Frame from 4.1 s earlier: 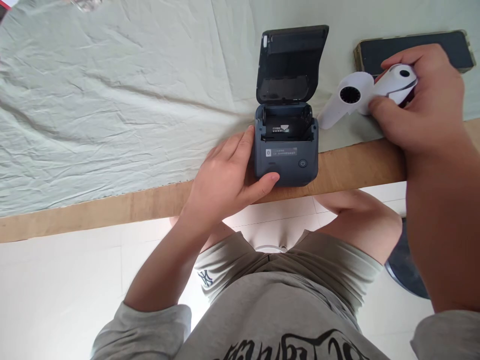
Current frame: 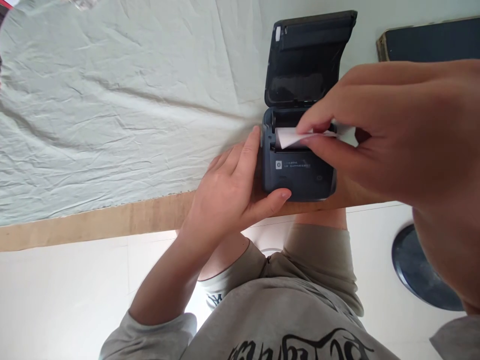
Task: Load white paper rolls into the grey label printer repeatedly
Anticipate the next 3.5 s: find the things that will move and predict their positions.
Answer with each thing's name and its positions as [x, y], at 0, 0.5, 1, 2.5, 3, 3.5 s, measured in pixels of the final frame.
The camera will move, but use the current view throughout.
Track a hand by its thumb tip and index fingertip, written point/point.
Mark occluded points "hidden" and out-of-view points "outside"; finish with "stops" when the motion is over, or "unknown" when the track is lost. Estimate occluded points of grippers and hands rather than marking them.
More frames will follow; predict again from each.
white paper roll with small core: [296, 137] [296, 143] [296, 150] [464, 89] stops
left hand: [296, 193]/[270, 126] [287, 189]/[282, 159] [283, 195]/[285, 177] [291, 206]/[272, 132] [290, 203]/[273, 141] [294, 198]/[264, 136]
right hand: [313, 129]/[302, 136] [334, 95]/[337, 24] [346, 100]/[373, 4] [350, 120]/[359, 158] [345, 124]/[353, 157] [321, 137]/[355, 137]

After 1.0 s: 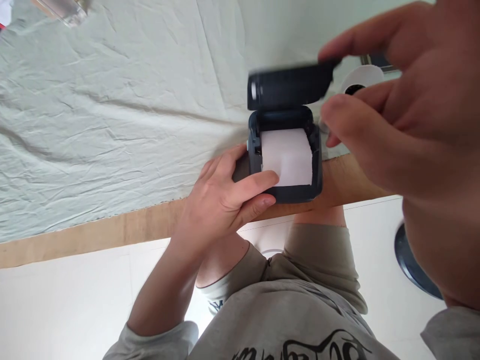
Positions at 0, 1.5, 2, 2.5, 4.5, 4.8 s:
white paper roll with small core: [287, 152] [443, 89] stops
white paper roll with wide black core: [359, 82] [359, 82] [359, 82] [359, 82] [359, 82] [343, 111]
left hand: [272, 198]/[275, 180] [283, 208]/[259, 136] [283, 205]/[261, 144] [284, 201]/[253, 140] stops
right hand: [323, 103]/[341, 9] [322, 124]/[345, 157] [319, 129]/[340, 157] [305, 139]/[340, 138] [364, 119]/[393, 77] [325, 132]/[324, 102]

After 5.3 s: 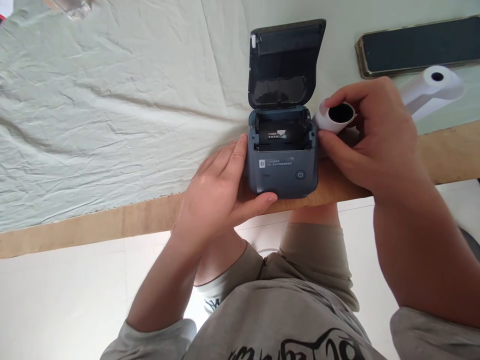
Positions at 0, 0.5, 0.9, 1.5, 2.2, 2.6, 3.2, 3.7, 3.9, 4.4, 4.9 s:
white paper roll with wide black core: [335, 116] [342, 113] [341, 116] [301, 109] [282, 124] [277, 144] [284, 150] [287, 162] stops
left hand: [276, 191]/[251, 136] [275, 190]/[247, 136] [279, 193]/[252, 136] [279, 191]/[252, 136] [279, 193]/[252, 137] [277, 196]/[271, 148] [271, 199]/[274, 170] [278, 200]/[271, 140] [277, 197]/[271, 144] [275, 193]/[271, 141] [280, 193]/[268, 138]
right hand: [320, 140]/[320, 112] [329, 134]/[326, 91] [320, 138]/[320, 98] [302, 111]/[275, 105] [282, 119]/[290, 115] [284, 163]/[278, 162] [323, 101]/[330, 34] [286, 129]/[279, 106] [282, 135]/[277, 110] [289, 131]/[279, 107] [290, 133]/[277, 109]

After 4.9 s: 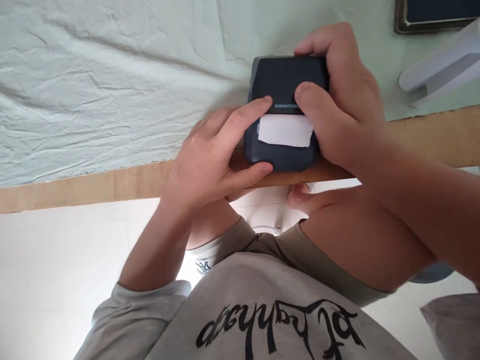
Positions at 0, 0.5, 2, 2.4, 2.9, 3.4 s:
grey label printer: [285, 114] [283, 113] [293, 106] [293, 104] [295, 107] [296, 110]
left hand: [275, 164]/[269, 101] [273, 164]/[263, 96] [287, 168]/[259, 95] [281, 166]/[261, 77] [289, 173]/[267, 74] [289, 172]/[264, 95]
right hand: [296, 93]/[284, 65] [291, 87]/[279, 60] [320, 95]/[303, 41] [326, 68]/[311, 34] [329, 64]/[313, 48] [312, 107]/[314, 36]

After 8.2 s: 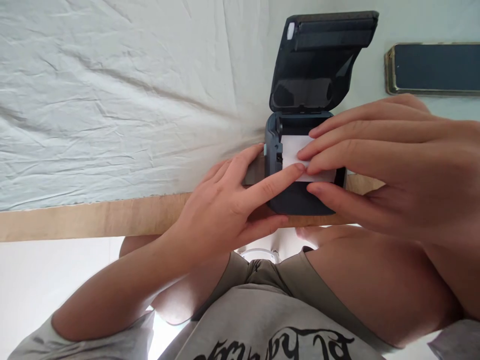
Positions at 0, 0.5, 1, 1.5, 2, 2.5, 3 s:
white paper roll with small core: [300, 155] [310, 161] stops
left hand: [286, 215]/[296, 165] [283, 213]/[299, 181] [274, 206]/[294, 168] [279, 212]/[294, 144] [277, 207]/[281, 133] [292, 210]/[270, 143] [292, 215]/[268, 141]
right hand: [319, 170]/[310, 155] [354, 127]/[366, 12] [426, 131]/[403, 180] [374, 136]/[368, 164] [325, 127]/[379, 162] [382, 163]/[365, 186] [359, 157]/[371, 182]

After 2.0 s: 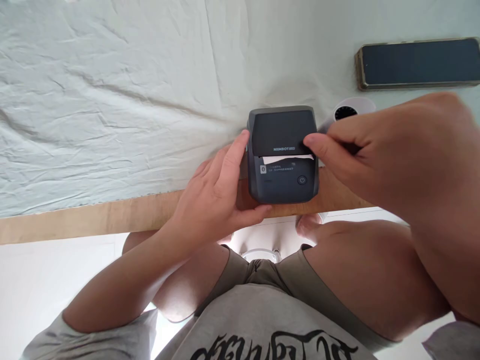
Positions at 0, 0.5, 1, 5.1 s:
white paper roll with wide black core: [345, 113] [345, 113] [345, 113] [341, 123]
left hand: [264, 201]/[258, 131] [276, 201]/[253, 142] [275, 205]/[252, 140] [259, 193]/[244, 206]
right hand: [289, 123]/[353, 153] [315, 146]/[340, 175] [306, 144]/[346, 171] [327, 137]/[315, 99]

